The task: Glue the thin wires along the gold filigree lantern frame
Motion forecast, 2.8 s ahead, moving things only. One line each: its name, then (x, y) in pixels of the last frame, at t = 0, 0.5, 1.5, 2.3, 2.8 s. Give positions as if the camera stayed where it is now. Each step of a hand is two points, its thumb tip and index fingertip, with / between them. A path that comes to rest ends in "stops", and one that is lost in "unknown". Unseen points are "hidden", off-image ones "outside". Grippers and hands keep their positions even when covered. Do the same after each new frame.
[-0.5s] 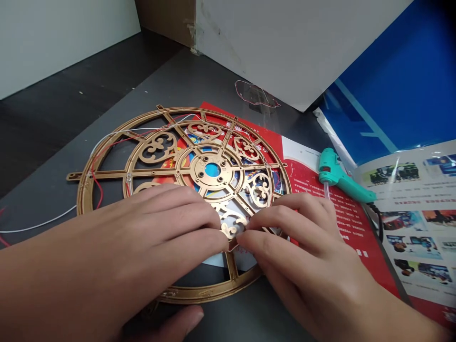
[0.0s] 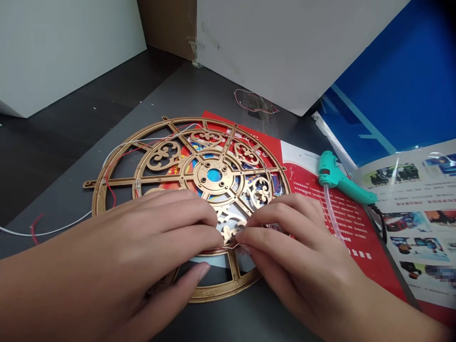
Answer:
right hand: (252, 235)/(234, 246) (247, 238)/(235, 253) (245, 236)/(239, 256) (246, 231)/(234, 258) (239, 229)/(225, 248)

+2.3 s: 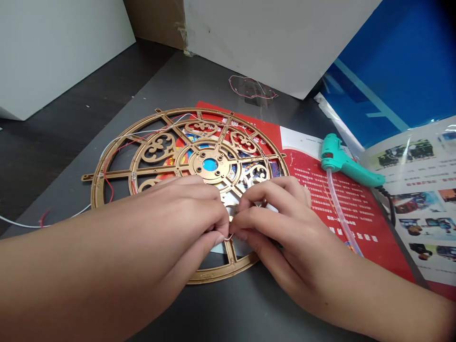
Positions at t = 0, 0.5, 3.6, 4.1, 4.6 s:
left hand: (219, 223)/(213, 248) (209, 217)/(208, 239) unknown
right hand: (242, 218)/(231, 244) (234, 217)/(222, 235) (244, 227)/(233, 240) (251, 228)/(231, 245) (253, 236)/(234, 250)

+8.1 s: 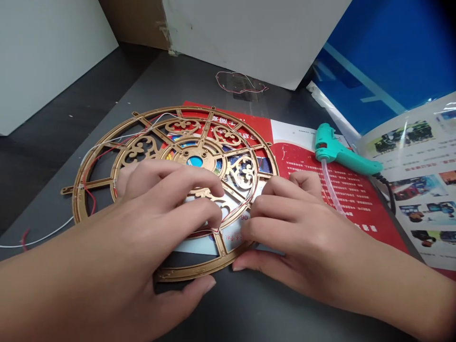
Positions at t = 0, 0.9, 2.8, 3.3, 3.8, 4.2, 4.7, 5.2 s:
teal hot glue gun: (340, 153) (340, 153) (447, 185) (373, 223) (367, 229) (360, 235) (358, 260) (352, 255)
left hand: (193, 257)/(205, 235) (187, 225)/(206, 234) (203, 217)/(204, 224) (215, 200)/(223, 212) (230, 233)/(227, 212) (211, 202)/(217, 216) (216, 200)/(221, 213) (214, 211)/(219, 217)
right hand: (226, 250)/(247, 251) (235, 214)/(226, 230) (453, 194)/(394, 218) (320, 225)/(317, 242) (301, 229)/(339, 253) (302, 230)/(336, 254) (310, 250)/(324, 253) (312, 246)/(318, 249)

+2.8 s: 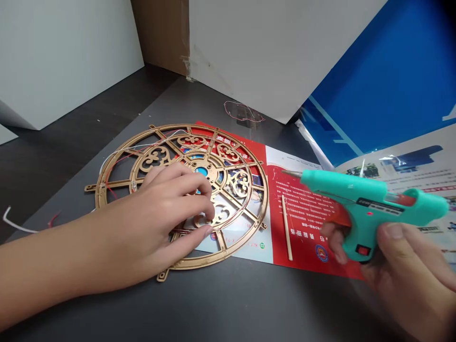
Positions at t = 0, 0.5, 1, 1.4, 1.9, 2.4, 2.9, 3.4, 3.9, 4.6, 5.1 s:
teal hot glue gun: (372, 207) (338, 234) (334, 240) (328, 245) (328, 267) (323, 262) (322, 262) (320, 262) (323, 268) (323, 270) (350, 263)
left hand: (208, 219)/(206, 227) (220, 206)/(224, 218) (226, 238)/(225, 219) (216, 208)/(219, 220) (220, 206)/(222, 218) (217, 216)/(219, 222) (217, 226)/(218, 228) (218, 203)/(223, 218) (213, 232)/(212, 224) (215, 209)/(222, 220) (217, 208)/(224, 217)
right hand: (371, 211)/(347, 229) (300, 235)/(297, 249) (285, 239)/(314, 260) (287, 240)/(312, 261) (292, 259)/(303, 261) (293, 255)/(298, 257) (291, 256)/(296, 257) (301, 251)/(295, 255) (297, 252)/(295, 254) (296, 256)/(299, 255) (317, 253)/(314, 241)

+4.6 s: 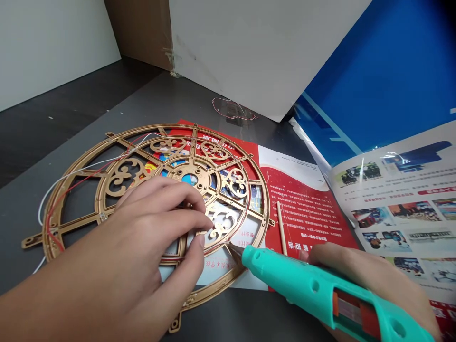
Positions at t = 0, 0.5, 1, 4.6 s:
teal hot glue gun: (329, 295) (359, 283) (363, 180) (309, 190)
left hand: (196, 226)/(207, 237) (199, 224)/(210, 234) (192, 222)/(202, 233) (200, 259)/(209, 254)
right hand: (296, 278)/(299, 274) (319, 269)/(316, 256) (352, 195)/(332, 170) unknown

